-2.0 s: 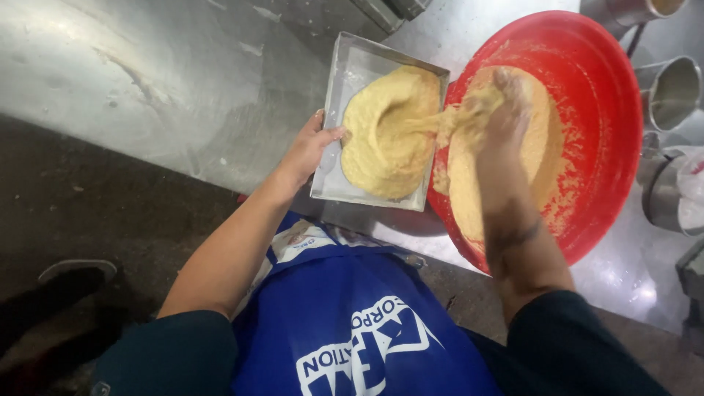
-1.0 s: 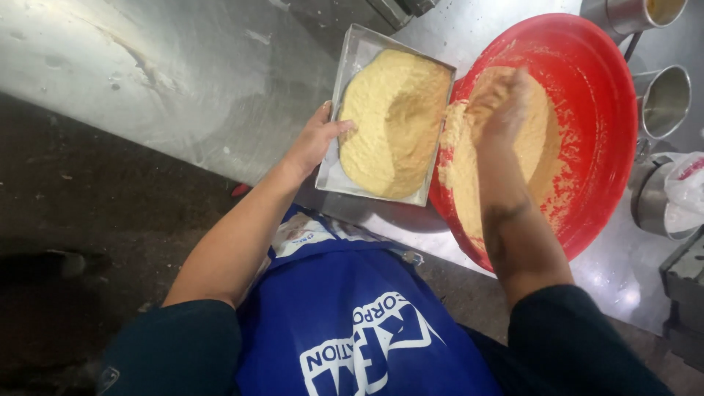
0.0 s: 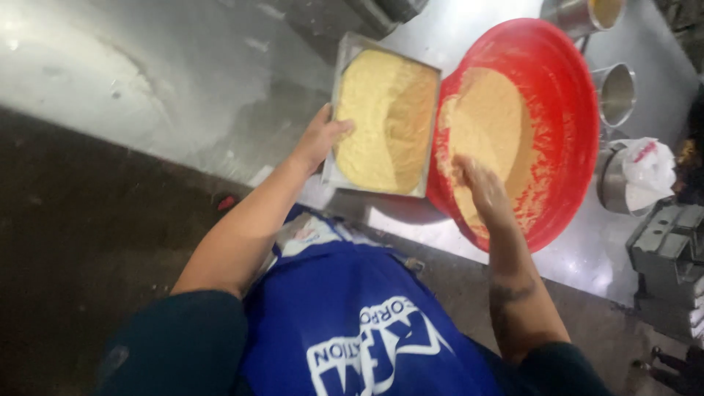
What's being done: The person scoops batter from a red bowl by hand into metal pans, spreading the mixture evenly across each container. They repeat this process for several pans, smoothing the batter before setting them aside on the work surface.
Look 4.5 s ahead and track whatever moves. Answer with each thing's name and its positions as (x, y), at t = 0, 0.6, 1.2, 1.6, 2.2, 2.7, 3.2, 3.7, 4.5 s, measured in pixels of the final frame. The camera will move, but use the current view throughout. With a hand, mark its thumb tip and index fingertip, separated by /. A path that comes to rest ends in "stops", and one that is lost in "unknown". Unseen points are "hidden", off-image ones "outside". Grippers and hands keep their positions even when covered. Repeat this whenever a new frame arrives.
square metal baking pan: (384, 117) (391, 116) (380, 123) (403, 120) (403, 120) (403, 120) (403, 120) (403, 120) (414, 106)
left hand: (349, 118)/(351, 106) (357, 124)/(360, 109) (350, 123)/(338, 106) (331, 132)/(324, 113) (152, 285)/(150, 288) (149, 286)/(146, 287) (155, 272)/(155, 274) (164, 259)/(157, 257) (377, 150)/(373, 149)
right hand: (469, 165)/(455, 159) (451, 97)/(469, 79) (451, 105)/(453, 94) (494, 133)/(492, 121) (411, 114)/(420, 97) (372, 115)/(381, 90) (379, 157)/(377, 147) (421, 150)/(422, 147) (397, 133)/(414, 112)

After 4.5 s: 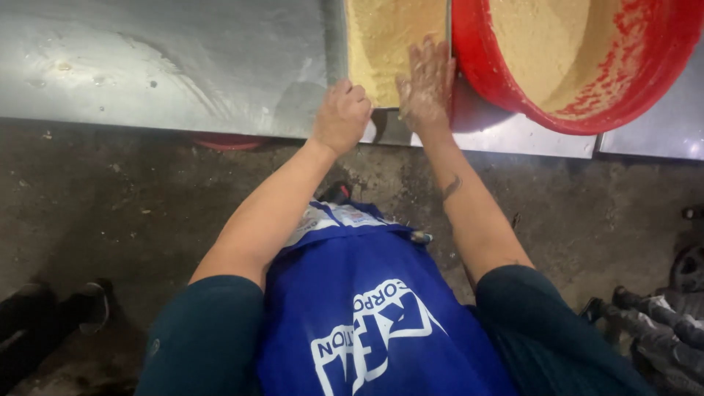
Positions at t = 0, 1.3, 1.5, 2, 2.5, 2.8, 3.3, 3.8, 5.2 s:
square metal baking pan: (396, 46) (383, 28) (372, 39) (237, 16) outside outside outside stops
square metal baking pan: hidden hidden hidden outside outside outside outside outside (293, 62)
left hand: (370, 112)/(366, 112) (337, 112)/(324, 102) (336, 114)/(325, 104) (226, 99)/(207, 93) (55, 44)/(31, 41) (10, 7)/outside (7, 45)/outside outside (243, 119)/(236, 91)
right hand: (400, 79)/(415, 46) (433, 116)/(434, 108) (425, 98)/(426, 101) (332, 82)/(334, 86) (190, 37)/(201, 35) (155, 24)/(168, 22) (328, 57)/(330, 42) (564, 72)/(549, 67) (446, 71)/(453, 77)

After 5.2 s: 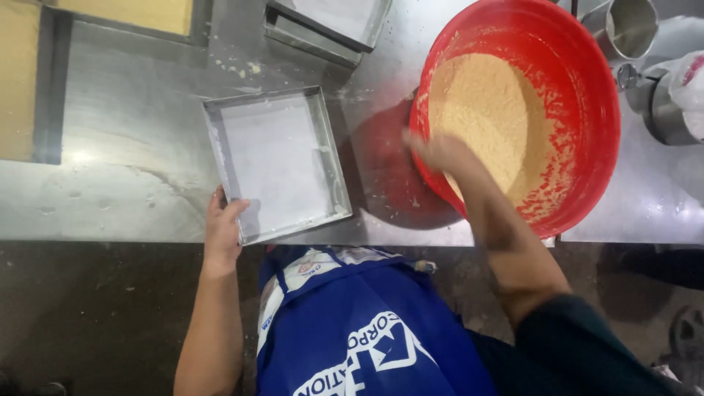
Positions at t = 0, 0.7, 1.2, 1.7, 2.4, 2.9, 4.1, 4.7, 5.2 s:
square metal baking pan: (277, 165) (319, 149) (342, 145) (358, 144) (367, 149) (373, 154) (347, 132) (329, 123) (327, 131)
large red plastic bowl: (517, 119) (517, 119) (520, 127) (530, 109) (516, 104) stops
left hand: (245, 203)/(239, 180) (280, 175)/(271, 166) (288, 167)/(280, 152) (296, 172)/(289, 153) (289, 187)/(284, 173) (299, 187)/(294, 171) (305, 143)/(296, 142) (303, 145)/(308, 135) (310, 144)/(311, 132)
right hand: (410, 145)/(419, 148) (480, 44)/(476, 48) (410, 114)/(410, 117) (413, 182)/(414, 167) (487, 80)/(484, 73) (474, 164)/(463, 164) (472, 98)/(442, 98) (453, 66)/(440, 62) (463, 73)/(439, 76)

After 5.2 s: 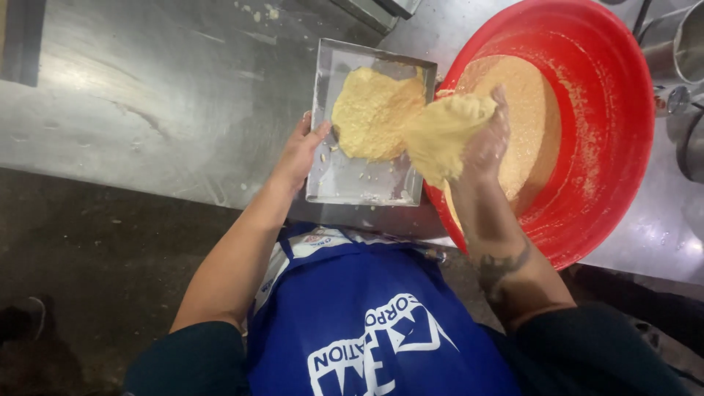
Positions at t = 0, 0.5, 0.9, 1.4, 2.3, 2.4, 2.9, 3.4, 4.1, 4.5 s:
square metal baking pan: (370, 123) (367, 125) (367, 120) (367, 116) (369, 116) (368, 115) (368, 115) (367, 116) (363, 110) (364, 110)
right hand: (505, 92)/(477, 87) (456, 104)/(441, 107) (507, 88)/(468, 96) (462, 99)/(449, 90) (478, 82)/(466, 80) (459, 109)/(453, 103) (513, 74)/(480, 79) (453, 118)/(444, 116) (479, 124)/(464, 119) (415, 119)/(424, 125)

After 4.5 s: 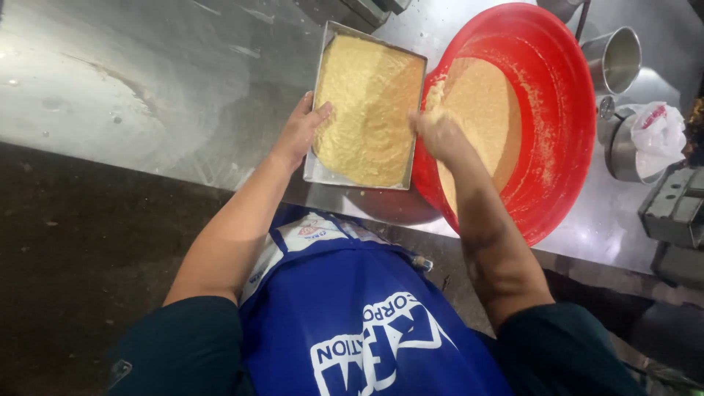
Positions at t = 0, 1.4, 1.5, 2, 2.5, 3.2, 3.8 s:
square metal baking pan: (365, 108) (381, 118) (381, 118) (362, 109) (325, 94) outside (89, 39)
left hand: (329, 105)/(331, 94) (236, 175)/(233, 162) (241, 173)/(237, 158) (323, 180)/(316, 171) (283, 146)/(273, 136) (119, 33)/(97, 9) outside
right hand: (411, 121)/(417, 128) (376, 109)/(385, 82) (366, 124)/(374, 95) (372, 152)/(370, 144) (482, 132)/(480, 124) (479, 152)/(476, 148) (469, 159)/(467, 154)

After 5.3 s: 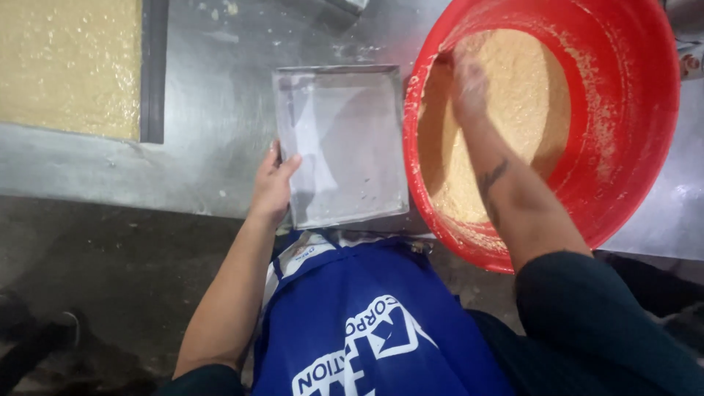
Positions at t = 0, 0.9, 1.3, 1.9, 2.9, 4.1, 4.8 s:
square metal baking pan: (342, 146) (358, 127) (356, 120) (353, 120) (368, 115) (358, 118) (350, 118)
left hand: (296, 157)/(287, 139) (302, 143)/(300, 124) (300, 139)/(302, 118) (295, 138)/(300, 118) (310, 135)/(316, 116) (301, 140)/(305, 120) (293, 139)/(295, 117)
right hand: (457, 67)/(460, 49) (505, 24)/(473, 37) (452, 142)/(437, 129) (541, 9)/(504, 27) (483, 70)/(441, 93) (475, 88)/(423, 104) (479, 35)/(485, 25)

